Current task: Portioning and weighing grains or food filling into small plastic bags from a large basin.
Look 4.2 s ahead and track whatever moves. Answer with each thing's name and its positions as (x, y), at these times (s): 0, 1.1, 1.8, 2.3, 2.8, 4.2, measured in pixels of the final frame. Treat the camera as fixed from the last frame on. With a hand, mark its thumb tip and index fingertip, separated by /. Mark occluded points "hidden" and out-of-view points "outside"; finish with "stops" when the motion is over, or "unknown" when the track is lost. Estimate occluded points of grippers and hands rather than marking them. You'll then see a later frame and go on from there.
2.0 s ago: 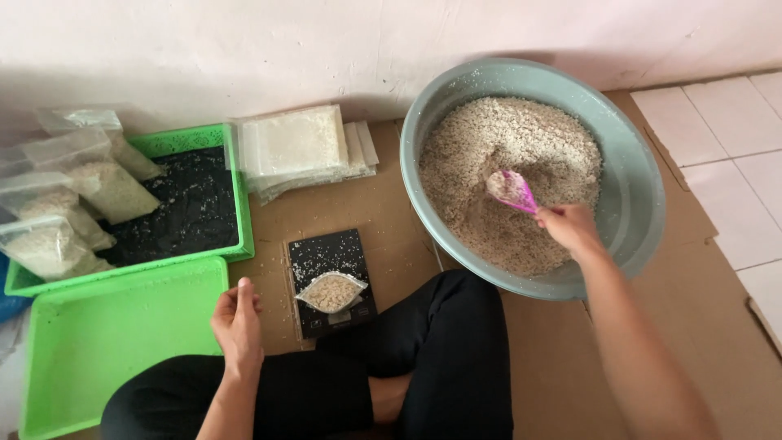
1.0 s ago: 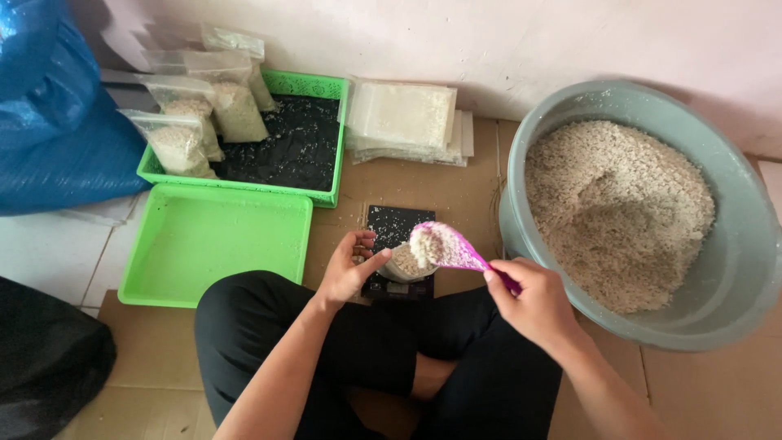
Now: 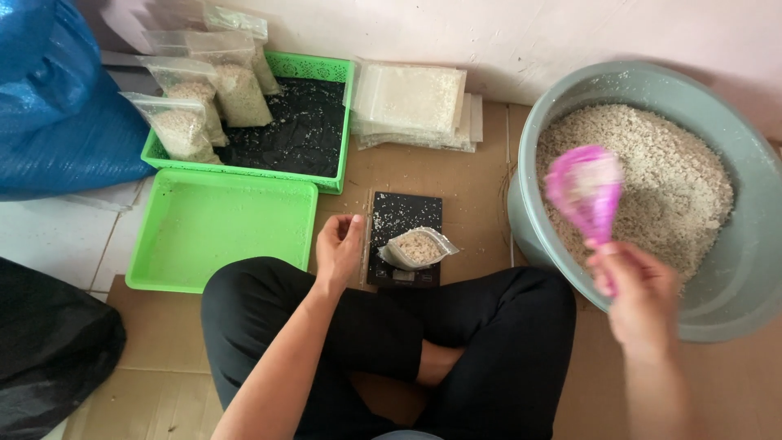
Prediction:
pink plastic scoop: (593, 208) (612, 216) (538, 217) (470, 234) (458, 244) (457, 246)
left hand: (358, 216)/(359, 223) (353, 215)/(355, 225) (388, 234)/(377, 226) (394, 236)/(377, 225) stops
right hand: (604, 250)/(595, 244) (622, 238)/(619, 246) (566, 250)/(560, 250) (496, 257)/(498, 253) (486, 263)/(486, 257) (485, 264)/(487, 256)

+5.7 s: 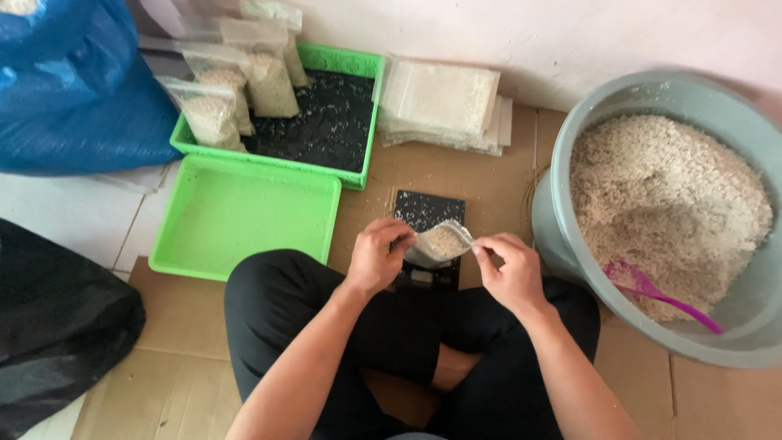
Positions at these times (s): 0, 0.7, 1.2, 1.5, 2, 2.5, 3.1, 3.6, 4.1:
pink plastic scoop: (648, 288) (648, 288) (648, 288) (648, 288) (648, 288) (645, 285) (656, 258) (649, 259) (693, 255)
left hand: (414, 237)/(413, 236) (421, 238)/(417, 237) (415, 242)/(413, 234) (379, 215)/(382, 222) (360, 203)/(368, 220) (358, 205)/(364, 221) (362, 202)/(366, 213) (386, 209)/(376, 211) (411, 232)/(398, 215)
right hand: (474, 247)/(472, 245) (486, 252)/(481, 252) (482, 254)/(481, 246) (558, 266)/(558, 263) (730, 290)/(745, 280) (665, 302)/(681, 282) (667, 275)/(666, 291) (664, 280)/(665, 301) (720, 276)/(710, 283)

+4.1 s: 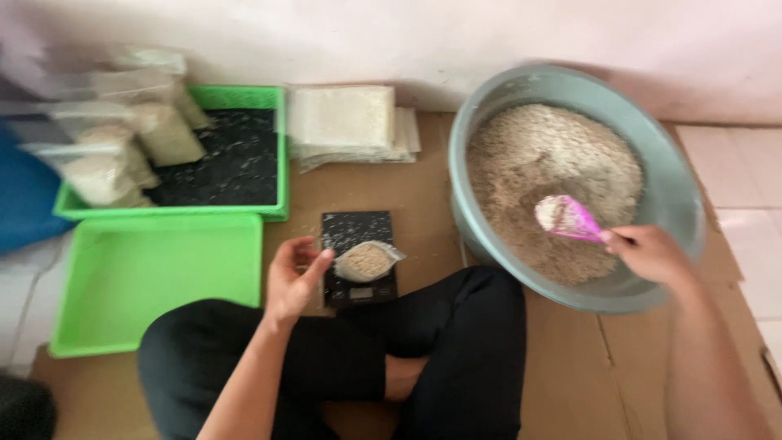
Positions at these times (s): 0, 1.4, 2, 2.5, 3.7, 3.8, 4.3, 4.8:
pink plastic scoop: (579, 222) (401, 254) (554, 197) (564, 265) (571, 257) stops
left hand: (329, 255)/(315, 241) (344, 260)/(324, 248) (317, 248)/(317, 248) (337, 270)/(335, 253) (337, 270)/(336, 255) (335, 276)/(332, 249) (274, 236)/(290, 249) (347, 268)/(317, 227)
right hand: (607, 235)/(603, 243) (431, 262)/(426, 254) (563, 230)/(560, 228) (590, 265)/(594, 253) (401, 265)/(398, 253) (402, 268)/(402, 248) (562, 206)/(587, 196) (471, 242)/(492, 221)

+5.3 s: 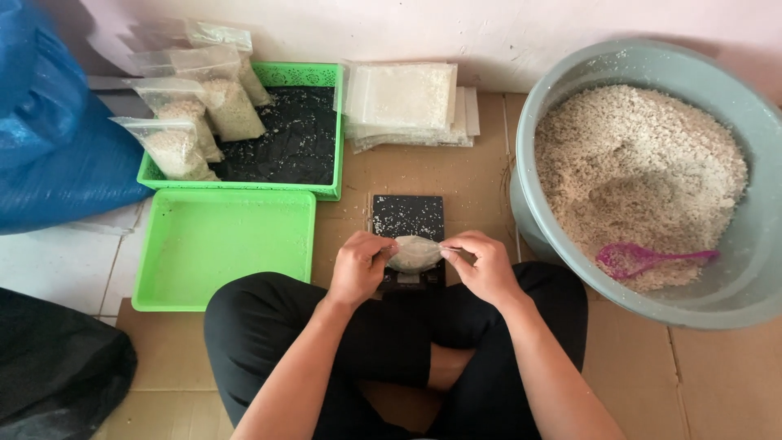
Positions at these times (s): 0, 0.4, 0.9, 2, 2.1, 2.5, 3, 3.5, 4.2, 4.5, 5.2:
clear zip bag of grains: (414, 254) (414, 255) (413, 255) (456, 269) (467, 276) (529, 298) outside outside (765, 334) (775, 331) (764, 335)
left hand: (398, 248)/(395, 245) (397, 252)/(391, 232) (392, 251)/(382, 232) (440, 249)/(450, 245) (450, 251)/(456, 246) (509, 312)/(498, 215) (396, 279)/(392, 251) stops
right hand: (442, 250)/(440, 247) (445, 249)/(441, 248) (437, 258)/(439, 237) (431, 311)/(473, 231) (432, 326)/(477, 238) (470, 323)/(517, 276) (766, 402)/outside outside (779, 415)/outside outside outside

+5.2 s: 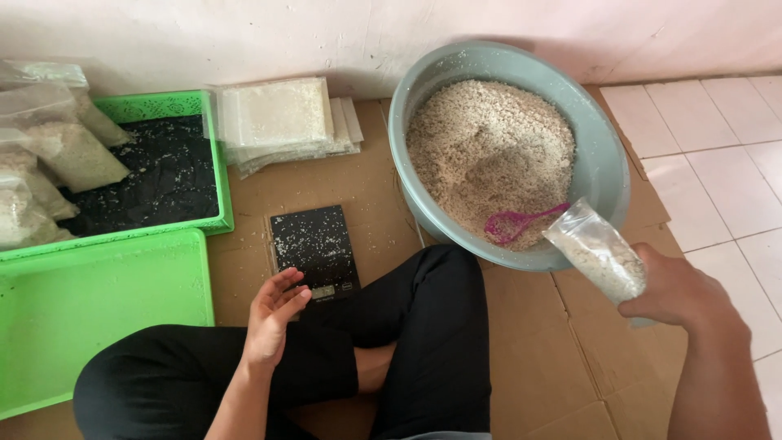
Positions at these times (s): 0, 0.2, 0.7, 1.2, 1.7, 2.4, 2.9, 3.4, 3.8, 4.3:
clear zip bag of grains: (599, 255) (597, 253) (592, 257) (597, 257) (600, 251) (605, 259) (603, 252) (378, 267) (322, 270) (306, 258)
left hand: (306, 294)/(296, 271) (307, 295)/(297, 272) (307, 295)/(298, 271) (306, 295)/(295, 272) (306, 296)/(295, 273) (307, 296)/(297, 272) (330, 291)/(319, 269) (336, 270)/(326, 245) (302, 265)/(293, 246) (279, 254)/(265, 219)
right hand: (629, 316)/(628, 265) (623, 311)/(628, 261) (621, 315)/(622, 272) (622, 316)/(623, 267) (625, 310)/(627, 265) (631, 317)/(630, 272) (561, 294)/(591, 261) (350, 309)/(367, 257) (348, 272)/(354, 250) (337, 241)/(335, 245)

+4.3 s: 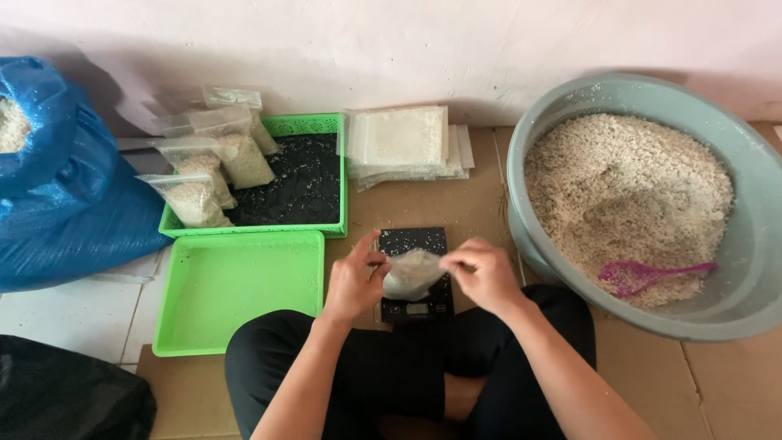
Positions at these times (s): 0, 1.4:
left hand: (387, 267)/(381, 233) (355, 253)/(358, 259)
right hand: (443, 264)/(441, 267) (659, 227)/(655, 220)

